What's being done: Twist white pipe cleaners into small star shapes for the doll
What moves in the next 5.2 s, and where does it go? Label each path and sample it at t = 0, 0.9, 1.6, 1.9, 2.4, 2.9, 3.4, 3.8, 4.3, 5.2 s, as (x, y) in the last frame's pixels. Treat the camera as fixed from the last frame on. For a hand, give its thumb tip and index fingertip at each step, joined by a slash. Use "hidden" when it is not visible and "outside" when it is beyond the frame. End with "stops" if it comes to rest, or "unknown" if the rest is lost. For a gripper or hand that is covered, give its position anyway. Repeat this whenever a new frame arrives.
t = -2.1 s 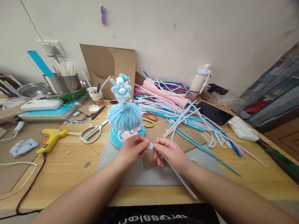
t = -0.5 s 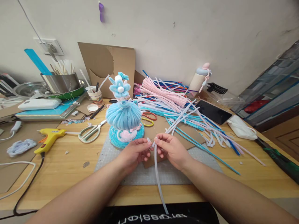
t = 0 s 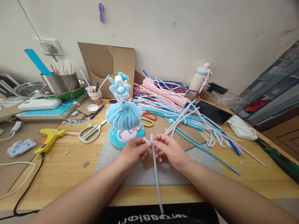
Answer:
white pipe cleaner: (155, 162) (164, 161) (165, 162) (175, 149) (176, 152) (170, 142) (166, 139) (161, 139) (159, 142) (171, 146)
left hand: (153, 142)/(150, 148) (152, 142)/(150, 147) (151, 142)/(150, 146) (151, 143)/(152, 147) (154, 145)/(152, 150) (155, 151)/(152, 155) (154, 147)/(151, 152) (154, 150)/(152, 157) (155, 151)/(153, 156) (154, 143)/(153, 146)
right hand: (153, 142)/(153, 143) (153, 144)/(153, 144) (151, 152)/(150, 146) (154, 144)/(153, 146) (154, 148)/(153, 149) (155, 152)/(154, 153) (153, 149)/(155, 151) (154, 152)/(156, 151) (156, 153)/(156, 148) (155, 147)/(158, 147)

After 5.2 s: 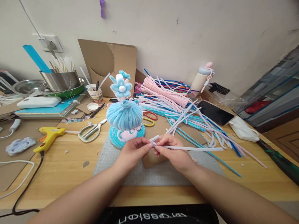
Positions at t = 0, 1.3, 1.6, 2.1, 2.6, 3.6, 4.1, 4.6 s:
white pipe cleaner: (172, 147) (159, 163) (156, 163) (161, 163) (167, 162) (167, 167) (168, 148) (159, 140)
left hand: (155, 144)/(154, 147) (155, 146)/(154, 146) (154, 146)/(154, 150) (153, 144)/(153, 147) (154, 147)/(153, 147) (157, 147)/(154, 146) (149, 138)/(146, 140) (154, 145)/(151, 150)
right hand: (156, 148)/(159, 148) (154, 146)/(153, 153) (154, 148)/(155, 156) (153, 146)/(150, 150) (154, 147)/(154, 153) (153, 150)/(153, 156) (153, 147)/(152, 142) (154, 144)/(155, 146)

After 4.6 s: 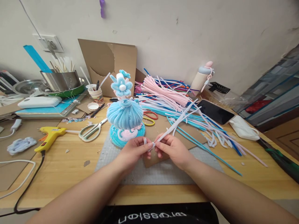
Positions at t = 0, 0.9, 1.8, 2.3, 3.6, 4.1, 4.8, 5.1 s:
white pipe cleaner: (160, 139) (161, 139) (151, 151) (152, 152) (152, 152) (151, 145) (157, 155) (154, 156)
left hand: (155, 144)/(152, 149) (156, 146)/(155, 151) (156, 152)/(153, 156) (156, 151)/(152, 156) (155, 151)/(153, 153) (154, 145)/(151, 147) (155, 141)/(151, 142) (156, 142)/(153, 145)
right hand: (155, 143)/(156, 145) (155, 143)/(156, 144) (161, 149)/(155, 152) (160, 149)/(157, 152) (157, 148)/(156, 152) (158, 148)/(153, 147) (154, 146)/(155, 146) (153, 147)/(156, 147)

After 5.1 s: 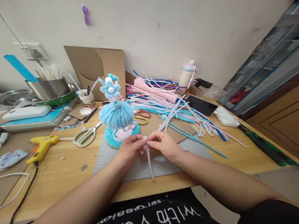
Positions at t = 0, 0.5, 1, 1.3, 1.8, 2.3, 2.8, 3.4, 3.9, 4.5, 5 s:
white pipe cleaner: (148, 151) (152, 149) (153, 154) (152, 155) (151, 145) (150, 146) (149, 143) (149, 142) (149, 143) (148, 145) (148, 139)
left hand: (148, 138)/(146, 141) (144, 135)/(144, 141) (149, 145)/(147, 145) (149, 146)/(146, 148) (149, 141)/(146, 142) (148, 140)/(146, 144) (145, 139)/(145, 140) (145, 140)/(145, 142) (146, 141)/(145, 143) (148, 149)/(150, 150) (144, 137)/(146, 140)
right hand: (146, 143)/(149, 143) (146, 141)/(149, 143) (147, 150)/(149, 151) (146, 151)/(149, 153) (147, 140)/(149, 142) (146, 141)/(149, 142) (146, 144)/(146, 141) (148, 142)/(146, 142) (148, 144)/(147, 146) (147, 146)/(147, 143) (150, 141)/(153, 139)

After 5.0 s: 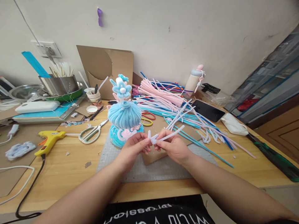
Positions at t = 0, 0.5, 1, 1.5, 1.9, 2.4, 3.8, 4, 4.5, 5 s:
left hand: (151, 139)/(152, 142) (154, 142)/(152, 146) (154, 143)/(152, 147) (154, 142)/(152, 143) (153, 142)/(153, 145) (153, 145)/(153, 144) (153, 145)/(153, 146) (150, 141)/(154, 137) (151, 144)/(157, 138) (152, 143)/(153, 139)
right hand: (156, 143)/(159, 142) (155, 146)/(156, 146) (153, 144)/(156, 148) (154, 143)/(156, 146) (154, 146)/(153, 149) (153, 147)/(153, 149) (153, 144)/(156, 148) (156, 140)/(159, 145) stops

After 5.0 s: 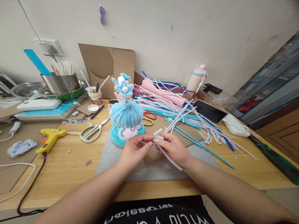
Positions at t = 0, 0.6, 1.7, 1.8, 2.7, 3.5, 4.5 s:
left hand: (153, 143)/(155, 139) (156, 144)/(152, 147) (149, 146)/(151, 146) (149, 146)/(152, 146) stops
right hand: (156, 140)/(159, 145) (154, 143)/(156, 150) (152, 145)/(155, 150) (153, 145)/(156, 149) (153, 146)/(154, 152) (154, 146)/(152, 148) (154, 143)/(155, 147)

